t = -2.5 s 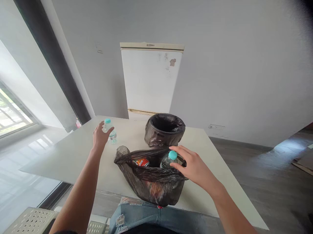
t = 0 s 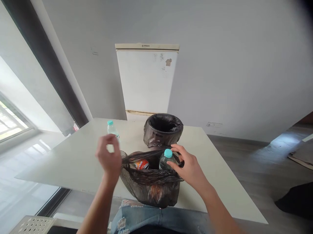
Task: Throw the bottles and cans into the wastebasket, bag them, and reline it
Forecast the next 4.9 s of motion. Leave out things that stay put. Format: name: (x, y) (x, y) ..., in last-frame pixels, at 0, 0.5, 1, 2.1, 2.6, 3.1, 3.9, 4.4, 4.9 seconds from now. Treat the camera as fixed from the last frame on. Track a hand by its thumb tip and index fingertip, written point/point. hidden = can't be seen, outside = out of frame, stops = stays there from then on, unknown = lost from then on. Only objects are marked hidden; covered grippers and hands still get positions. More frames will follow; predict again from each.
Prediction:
clear bottle with teal cap: (167, 162) (163, 165) (73, 146) (101, 146) stops
black plastic garbage bag: (151, 179) (150, 181) (148, 180) (147, 181) (147, 180) (150, 180) (158, 182) (153, 182) (155, 181)
left hand: (118, 139)/(118, 137) (164, 168)/(161, 153) (86, 149)/(64, 138) (108, 149)/(95, 143) (111, 152)/(95, 147) (146, 173)/(150, 170) (150, 165)/(152, 164) (135, 166)/(146, 163) (144, 165)/(141, 157)
right hand: (170, 161)/(171, 147) (173, 167)/(170, 154) (173, 167)/(169, 164) (172, 170)/(168, 166) (173, 170)/(171, 166) (172, 182)/(173, 175) (178, 208)/(184, 201) (175, 183)/(173, 190) (178, 180)/(176, 185)

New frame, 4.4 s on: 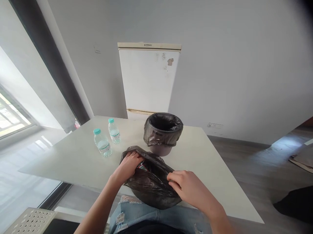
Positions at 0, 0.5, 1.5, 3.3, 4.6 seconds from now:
orange soda can: hidden (140, 157) (127, 140) (128, 135) (128, 135)
orange soda can: (154, 188) (154, 188) (154, 188) hidden (127, 145)
black plastic garbage bag: (152, 179) (154, 178) (156, 173) (156, 180) (157, 173)
left hand: (134, 163)/(145, 160) (143, 162)/(141, 155) (133, 143)/(128, 140) (157, 172)/(152, 177) (128, 148)/(123, 138)
right hand: (173, 180)/(172, 187) (176, 177)/(174, 182) (178, 168)/(178, 171) unknown

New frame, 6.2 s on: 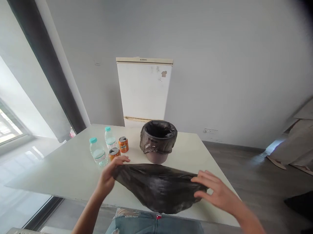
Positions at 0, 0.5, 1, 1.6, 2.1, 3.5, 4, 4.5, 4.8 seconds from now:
black plastic garbage bag: (157, 187) (165, 164) (174, 195) (170, 151) (172, 164) (167, 182) (166, 182) stops
left hand: (120, 170)/(125, 169) (121, 136)/(120, 139) (140, 151)/(138, 159) (127, 145)/(132, 144) (116, 147)/(131, 141) (153, 177)/(158, 167) (156, 182)/(159, 168) (157, 181)/(160, 167) (162, 189)/(163, 172)
right hand: (194, 193)/(192, 185) (218, 134)/(216, 143) (197, 161)/(201, 165) (217, 152)/(220, 155) (222, 158)/(225, 153) (195, 173)/(198, 169) (167, 185)/(167, 169) (167, 188)/(167, 172) (171, 181)/(169, 170)

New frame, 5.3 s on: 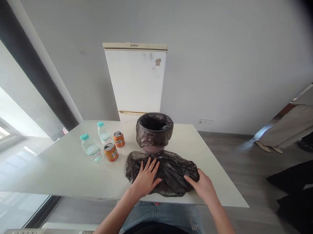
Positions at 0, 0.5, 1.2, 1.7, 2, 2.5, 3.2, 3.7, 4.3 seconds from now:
black plastic garbage bag: (163, 173) (179, 176) (160, 172) (157, 172) (155, 173) (155, 174) (155, 175) (155, 175) (155, 185)
left hand: (161, 179)/(161, 162) (165, 184)/(168, 169) (137, 170)/(140, 158) (142, 174)/(146, 163) (143, 174)/(147, 163) (141, 172)/(146, 161) (146, 180)/(153, 170) (145, 178)/(152, 167) (140, 198)/(152, 193)

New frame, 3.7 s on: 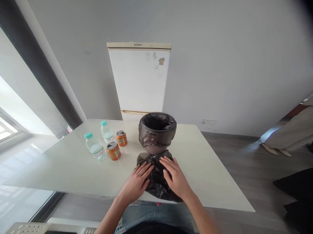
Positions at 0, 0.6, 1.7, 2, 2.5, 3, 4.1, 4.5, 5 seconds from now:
black plastic garbage bag: (157, 175) (158, 185) (160, 171) (159, 169) stops
left hand: (147, 178)/(154, 167) (142, 198)/(155, 193) (158, 179)/(160, 164) (157, 179)/(159, 166) (156, 179)/(157, 164) (156, 179)/(156, 160) (155, 178)/(156, 161) (149, 170)/(151, 158) (149, 172)/(150, 158)
right hand: (166, 170)/(160, 161) (181, 204)/(164, 189) (172, 167)/(169, 157) (159, 175)/(154, 164) (161, 176)/(159, 165) (161, 178)/(159, 163) (161, 177)/(159, 163) (161, 177)/(159, 163) (162, 176)/(160, 161)

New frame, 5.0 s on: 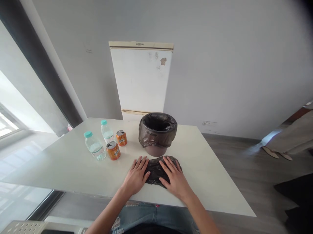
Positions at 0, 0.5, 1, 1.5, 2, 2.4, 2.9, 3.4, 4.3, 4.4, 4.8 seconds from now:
black plastic garbage bag: (156, 170) (160, 172) (160, 174) (172, 172) (170, 169) (166, 171) (163, 170) (158, 170) (159, 169) (160, 170) (161, 175)
left hand: (149, 172)/(150, 159) (148, 171)/(149, 157) (160, 179)/(162, 165) (166, 184)/(171, 169) (161, 182)/(167, 169) (157, 186)/(164, 174) (147, 179)/(155, 161) (152, 179)/(159, 167) (154, 182)/(160, 169) (156, 183)/(160, 171) (156, 190)/(159, 177)
right hand: (162, 177)/(160, 161) (185, 163)/(186, 162) (179, 170)/(179, 171) (189, 164)/(190, 166) (187, 157)/(186, 160) (177, 158)/(175, 156) (150, 171)/(151, 159) (161, 172)/(157, 159) (159, 180)/(156, 164) (160, 179)/(157, 163) (164, 199)/(161, 177)

